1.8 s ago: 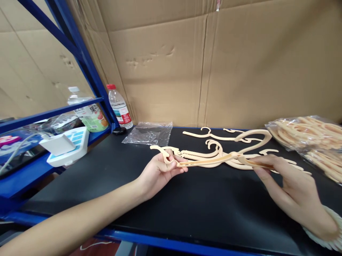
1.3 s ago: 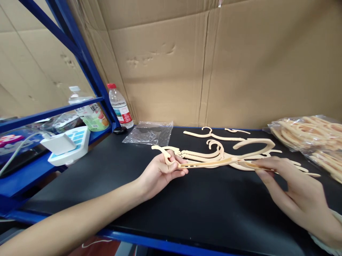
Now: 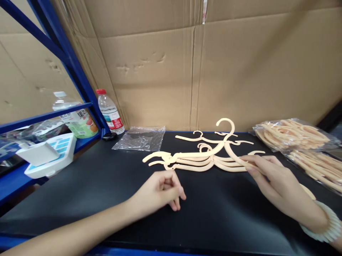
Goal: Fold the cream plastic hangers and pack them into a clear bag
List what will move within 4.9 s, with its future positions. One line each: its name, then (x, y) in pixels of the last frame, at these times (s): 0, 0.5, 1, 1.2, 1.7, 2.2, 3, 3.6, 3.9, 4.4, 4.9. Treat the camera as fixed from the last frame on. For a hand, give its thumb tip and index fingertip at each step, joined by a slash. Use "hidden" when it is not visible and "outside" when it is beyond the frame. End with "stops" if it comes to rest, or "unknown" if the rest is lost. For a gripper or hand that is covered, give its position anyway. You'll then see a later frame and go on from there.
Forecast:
cream folding plastic hanger: (223, 144) (215, 160) (213, 165) (213, 162) (209, 156) stops
small cream hanger end piece: (226, 134) (226, 134) (226, 134) (226, 134) (226, 134) (226, 134) (226, 134) (226, 134) (226, 134) (218, 131) (220, 125)
stack of cream plastic hangers: (213, 160) (213, 160) (212, 157) (211, 154) (209, 150) stops
left hand: (185, 189)/(179, 195) (184, 206)/(198, 188) (184, 201)/(192, 171) (186, 200)/(188, 166) (184, 191)/(186, 160) (185, 208)/(205, 188) (188, 212)/(206, 188) outside outside (203, 214)/(226, 213) (204, 211)/(224, 210)
right hand: (248, 169)/(239, 161) (244, 176)/(237, 176) (235, 177)/(226, 157) (231, 175)/(222, 156) (226, 168)/(220, 151) (230, 178)/(220, 178) (229, 178)/(220, 178) (236, 162)/(229, 164) (233, 139)/(227, 134) (214, 133)/(214, 129) (218, 127)/(216, 127)

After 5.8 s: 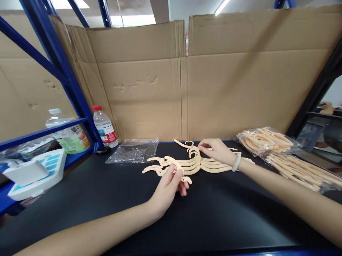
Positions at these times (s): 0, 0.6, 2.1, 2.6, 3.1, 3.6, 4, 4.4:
cream folding plastic hanger: (192, 147) (195, 138) (212, 168) (212, 172) (211, 173) (208, 175) (205, 164) (208, 154)
small cream hanger end piece: (177, 169) (171, 172) (158, 163) (157, 165) (158, 165) (153, 166) stops
left hand: (184, 168)/(182, 178) (186, 172)/(183, 175) (168, 171)/(165, 175) (168, 171)/(166, 175) (169, 171)/(166, 175) (169, 173)/(161, 175) (168, 171)/(161, 173) (169, 170)/(166, 173)
right hand: (200, 148)/(200, 152) (208, 142)/(208, 143) (222, 171)/(216, 170) (226, 172)/(215, 168) (226, 175)/(214, 170) (220, 181)/(213, 180) (218, 177)/(214, 170) (220, 171)/(217, 164)

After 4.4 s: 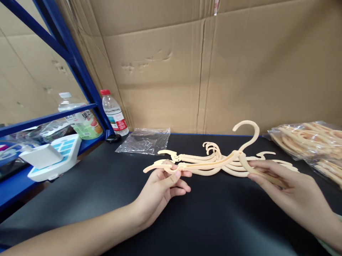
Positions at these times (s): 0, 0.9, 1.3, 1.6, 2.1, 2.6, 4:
cream folding plastic hanger: (221, 167) (221, 167) (221, 167) (221, 163) (214, 149) stops
cream folding plastic hanger: (238, 154) (225, 162) (225, 170) (224, 168) (215, 152) stops
small cream hanger end piece: (163, 166) (165, 181) (168, 165) (164, 166) (165, 151) hidden (168, 152)
stack of cream plastic hangers: (219, 158) (219, 158) (219, 158) (219, 156) (212, 144) stops
left hand: (184, 170)/(180, 173) (207, 253)/(215, 208) (201, 228)/(209, 192) (203, 203)/(203, 169) (199, 178)/(198, 152) unknown
right hand: (252, 177)/(247, 166) (242, 180)/(240, 182) (242, 178)/(234, 166) (231, 176)/(228, 155) (220, 158)/(220, 143) (220, 157)/(220, 142) (234, 182)/(221, 177)

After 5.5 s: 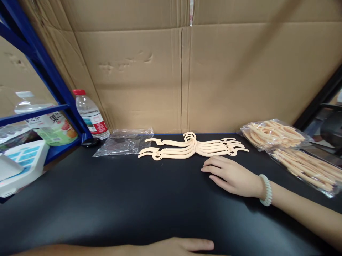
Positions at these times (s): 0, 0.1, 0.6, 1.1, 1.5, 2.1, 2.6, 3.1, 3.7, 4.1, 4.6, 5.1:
cream folding plastic hanger: (196, 151) (196, 151) (196, 151) (196, 151) (195, 152) (201, 161) (202, 153) (208, 142) (192, 147) (192, 144) (192, 146) (195, 164)
small cream hanger end piece: (152, 154) (152, 154) (152, 154) (152, 154) (152, 154) (149, 163) (153, 156) (150, 155) (165, 163) (165, 160) (165, 161) (163, 155)
right hand: (212, 176)/(202, 174) (212, 176)/(202, 174) (212, 176)/(202, 173) (222, 163)/(211, 159) (222, 159)/(214, 154) (220, 158)/(222, 162) (225, 156)/(219, 160) (228, 153)/(223, 157) (219, 163)/(213, 163) (232, 152)/(225, 150) (219, 158)/(215, 150) (221, 158)/(217, 157)

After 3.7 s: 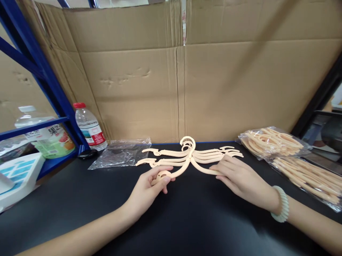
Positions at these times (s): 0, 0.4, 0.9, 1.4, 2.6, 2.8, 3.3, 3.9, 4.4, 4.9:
cream folding plastic hanger: (190, 157) (189, 155) (190, 157) (193, 176) (194, 202) (194, 203) (194, 200) (192, 202) (192, 202) (189, 197)
small cream hanger end piece: (163, 174) (163, 172) (163, 172) (161, 166) hidden hidden hidden hidden hidden hidden
left hand: (172, 177)/(175, 170) (171, 173)/(172, 166) (171, 174)/(169, 168) (170, 172)/(165, 172) (185, 192)/(180, 192) (186, 193)/(183, 194) (183, 192)/(186, 188) (177, 203)/(193, 192) (176, 199)/(182, 201) (174, 193)/(178, 197)
right hand: (218, 175)/(212, 174) (231, 162)/(224, 161) (218, 169)/(214, 160) (219, 169)/(215, 167) (209, 212)/(191, 188) (210, 216)/(193, 194) (211, 213)/(193, 192) (206, 196)/(195, 176) (209, 198)/(198, 200) (210, 203)/(192, 195)

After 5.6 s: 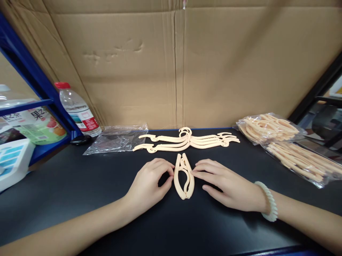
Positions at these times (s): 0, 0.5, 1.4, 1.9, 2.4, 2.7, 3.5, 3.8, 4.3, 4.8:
cream folding plastic hanger: (190, 144) (189, 144) (189, 147) (191, 133) (190, 130) (191, 136) (189, 141) (188, 139) (187, 135) (187, 138)
left hand: (170, 176)/(173, 179) (162, 170)/(166, 171) (164, 172)/(169, 173) (162, 167)/(167, 164) (155, 152)/(152, 142) (152, 150)/(149, 139) (161, 156)/(165, 152) (163, 156)/(162, 164) (163, 155)/(162, 162) (163, 155)/(165, 160)
right hand: (206, 187)/(188, 177) (226, 145)/(220, 142) (217, 150)/(215, 150) (221, 142)/(220, 143) (221, 148)/(215, 145) (224, 148)/(218, 143) (221, 152)/(214, 147) (231, 149)/(219, 145) (228, 148)/(218, 143) (222, 146)/(221, 139)

